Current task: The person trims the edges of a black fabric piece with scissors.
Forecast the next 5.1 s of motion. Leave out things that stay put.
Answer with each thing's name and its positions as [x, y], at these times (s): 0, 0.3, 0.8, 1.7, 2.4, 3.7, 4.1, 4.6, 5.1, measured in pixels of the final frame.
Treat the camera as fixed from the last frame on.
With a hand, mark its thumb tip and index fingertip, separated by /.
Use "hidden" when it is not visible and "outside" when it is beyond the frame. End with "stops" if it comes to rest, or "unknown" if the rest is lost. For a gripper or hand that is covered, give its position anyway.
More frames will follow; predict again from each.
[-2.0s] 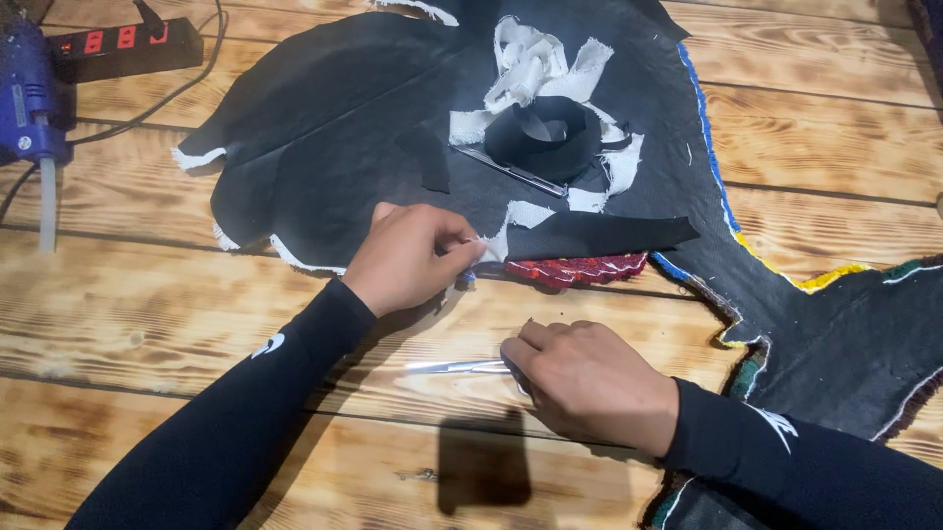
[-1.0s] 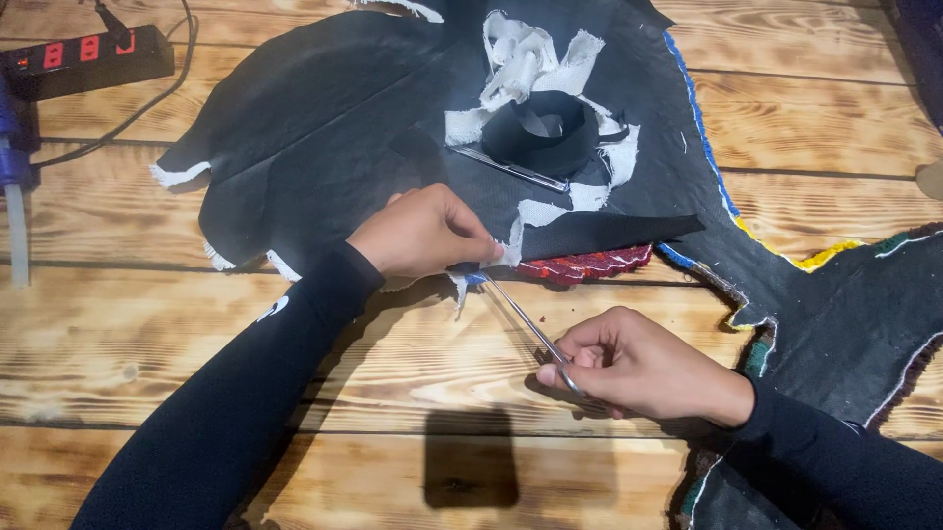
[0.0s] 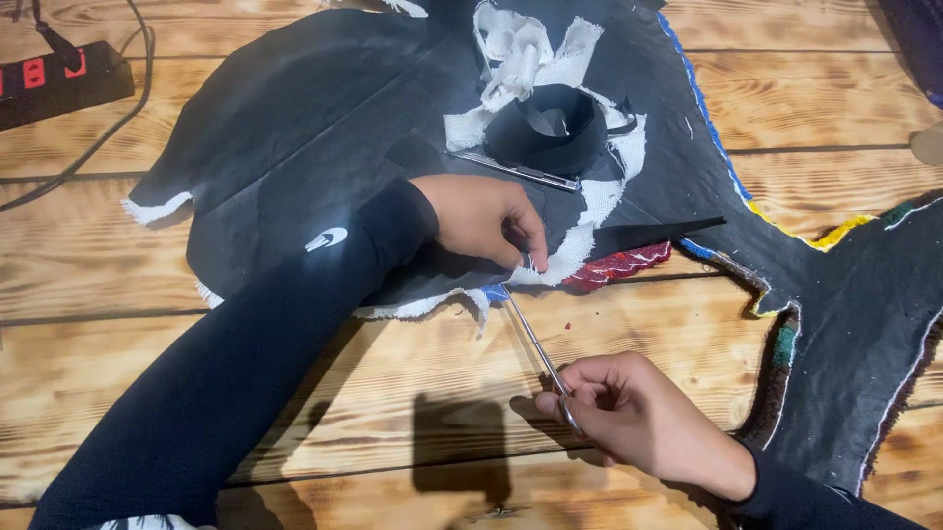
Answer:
metal scissors: [542, 358] [541, 352] [547, 357] [565, 347] [567, 341] [561, 353] stops
left hand: [520, 268]/[545, 269] [515, 257]/[535, 261] [514, 269]/[531, 262] [526, 263]/[543, 258] [515, 272]/[544, 261] [508, 289]/[541, 259] stops
right hand: [550, 407]/[555, 428] [543, 401]/[567, 430] [545, 396]/[572, 432] [571, 382]/[611, 419] [579, 378]/[622, 412] [567, 389]/[589, 425] [563, 391]/[597, 426] [562, 394]/[600, 426] [567, 389]/[588, 430]

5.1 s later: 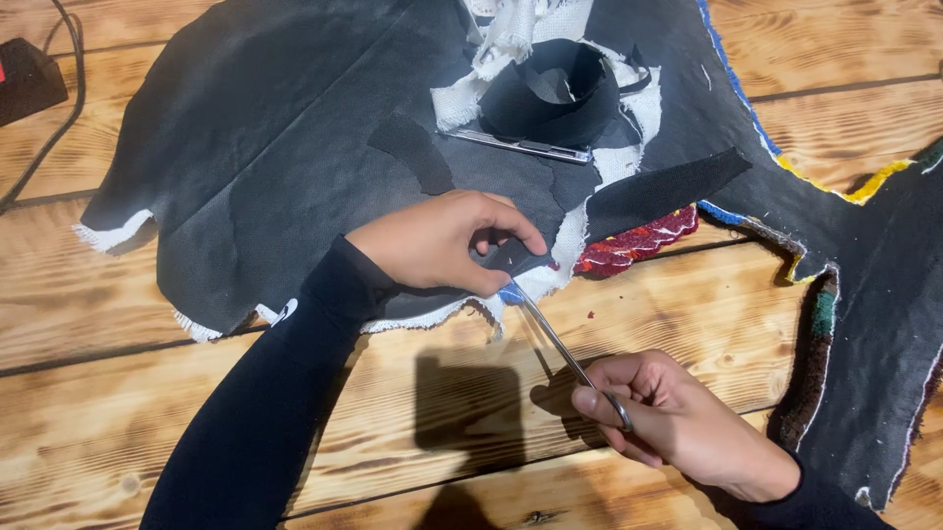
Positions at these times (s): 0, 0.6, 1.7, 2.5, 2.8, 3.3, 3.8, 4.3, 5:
metal scissors: [569, 355] [560, 355] [557, 349] [477, 290] [484, 210] [515, 119] [478, 125] [471, 132] [463, 177]
frayed white fabric strip: [570, 233] [574, 230] [580, 239] [612, 198] [525, 251] [534, 203] [506, 205] [501, 208] [517, 214]
left hand: [505, 288]/[538, 255] [499, 280]/[538, 252] [501, 263]/[519, 245] [512, 305]/[492, 257] [526, 271]/[489, 253] [541, 254]/[523, 215] [532, 241]/[511, 241] [520, 238]/[494, 237] [513, 242]/[489, 237]
right hand: [579, 394]/[605, 435] [576, 395]/[580, 425] [578, 400]/[553, 417] [546, 303]/[542, 272] [548, 256]/[545, 226] [546, 205]/[554, 177] [524, 201]/[527, 178] [522, 191]/[517, 176] [525, 212]/[518, 183]

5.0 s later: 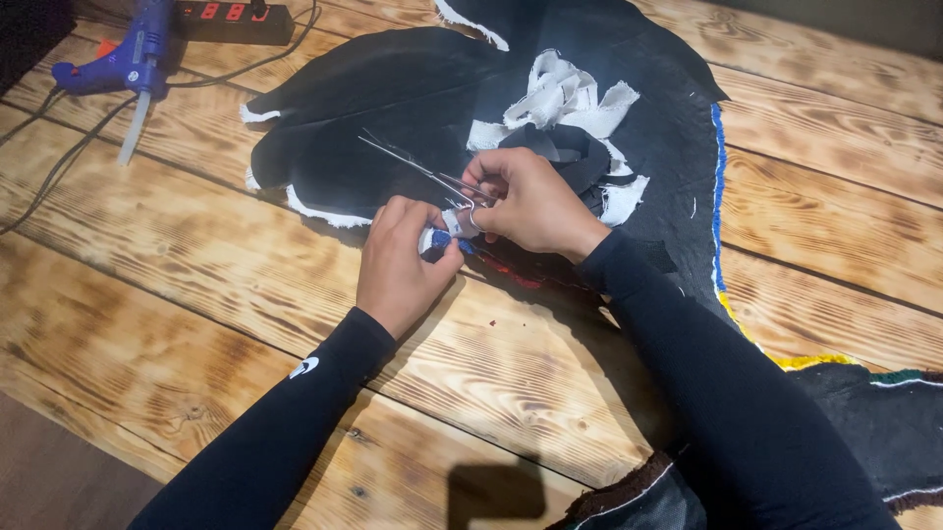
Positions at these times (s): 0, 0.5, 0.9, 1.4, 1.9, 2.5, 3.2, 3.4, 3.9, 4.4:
metal scissors: [424, 172] [494, 150] [504, 307] [487, 298] [479, 300] [472, 313] [456, 315] [445, 299] [439, 291] [436, 290]
frayed white fabric strip: [460, 222] [469, 232] [494, 225] [499, 223] [508, 225] [490, 221] [477, 221] stops
left hand: [452, 243]/[435, 228] [451, 234]/[440, 231] [454, 233]/[446, 238] [459, 233]/[451, 238] [464, 244]/[454, 240] [456, 238]/[445, 234] [447, 229]/[437, 228] stops
right hand: [461, 221]/[466, 201] [490, 226]/[508, 223] [504, 362]/[545, 381] [464, 333]/[519, 371] [450, 336]/[503, 377] [481, 326]/[441, 358] [494, 333]/[442, 334] [479, 312]/[429, 314] [474, 310]/[422, 312] [471, 312]/[418, 315]

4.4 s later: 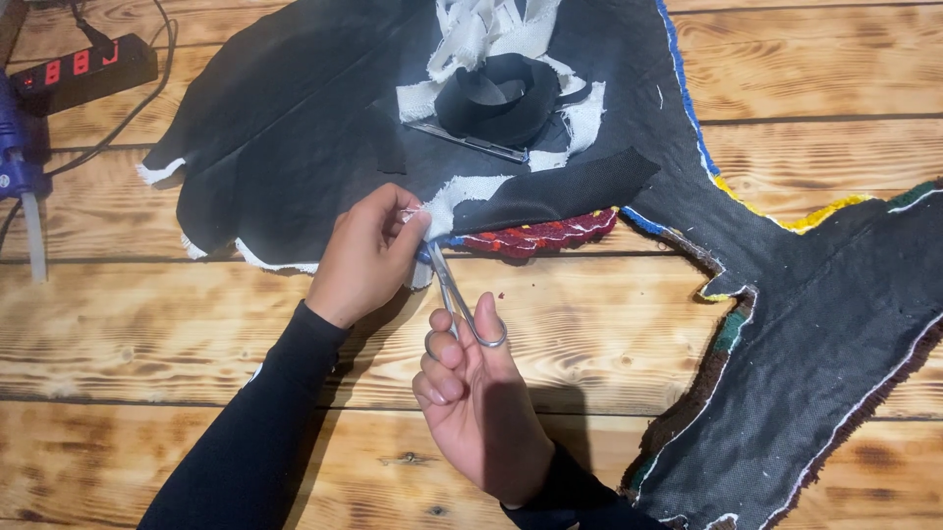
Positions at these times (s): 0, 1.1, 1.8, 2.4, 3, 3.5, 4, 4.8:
frayed white fabric strip: [455, 193] [460, 188] [461, 186] [462, 186] [465, 184] stops
right hand: [496, 298]/[443, 325] [464, 301]/[421, 327] [469, 301]/[421, 326] [472, 297]/[425, 318] [483, 296]/[434, 319] [493, 293]/[444, 318] [491, 291]/[445, 315] [498, 284]/[450, 307]

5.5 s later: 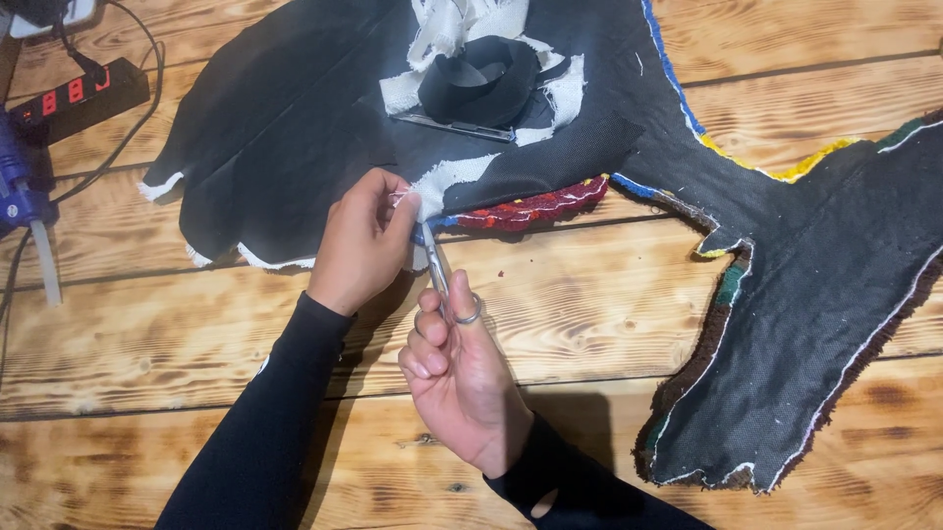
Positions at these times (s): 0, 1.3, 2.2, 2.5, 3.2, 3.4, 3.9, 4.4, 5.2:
metal scissors: [439, 271] [449, 268] [449, 264] [448, 264] [472, 274] [479, 293] [442, 290] [434, 288] [430, 286]
left hand: [415, 197]/[406, 201] [417, 193]/[409, 198] [421, 196]/[412, 198] [422, 195]/[412, 199] [430, 194]/[425, 195] [430, 200]/[431, 203] [426, 206]/[427, 211] stops
right hand: [467, 278]/[428, 303] [492, 265]/[443, 297] [485, 262]/[439, 291] [483, 261]/[442, 290] [504, 288]/[472, 337] [464, 335]/[530, 370] [434, 339]/[497, 340] [431, 339]/[498, 342] [428, 338]/[479, 327]

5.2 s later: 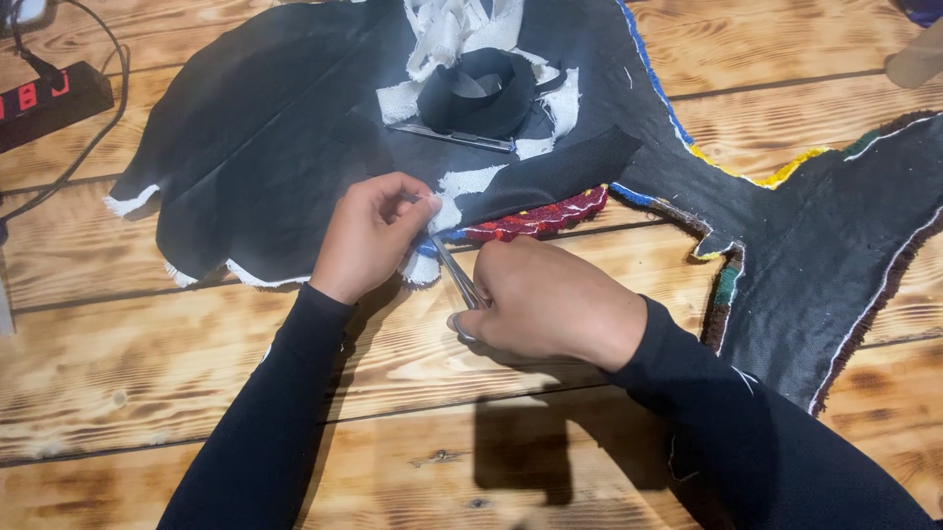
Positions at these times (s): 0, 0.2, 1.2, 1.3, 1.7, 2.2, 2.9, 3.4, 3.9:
metal scissors: [460, 277] [457, 277] [465, 279] [466, 277] [476, 281] [481, 278] [494, 268] stops
left hand: [437, 204]/[433, 206] [434, 202]/[429, 204] [433, 199]/[428, 199] [434, 197]/[428, 200] [434, 198]/[430, 199] [438, 201]/[431, 201] [442, 215]/[428, 211] [438, 219]/[430, 216] [431, 226]/[426, 221]
right hand: [464, 326]/[508, 313] [462, 326]/[500, 307] [475, 327]/[515, 317] [480, 327]/[518, 319] [492, 320]/[520, 313] [496, 329]/[527, 314] [516, 309]/[541, 304] [514, 313]/[555, 302] [517, 311]/[551, 295]

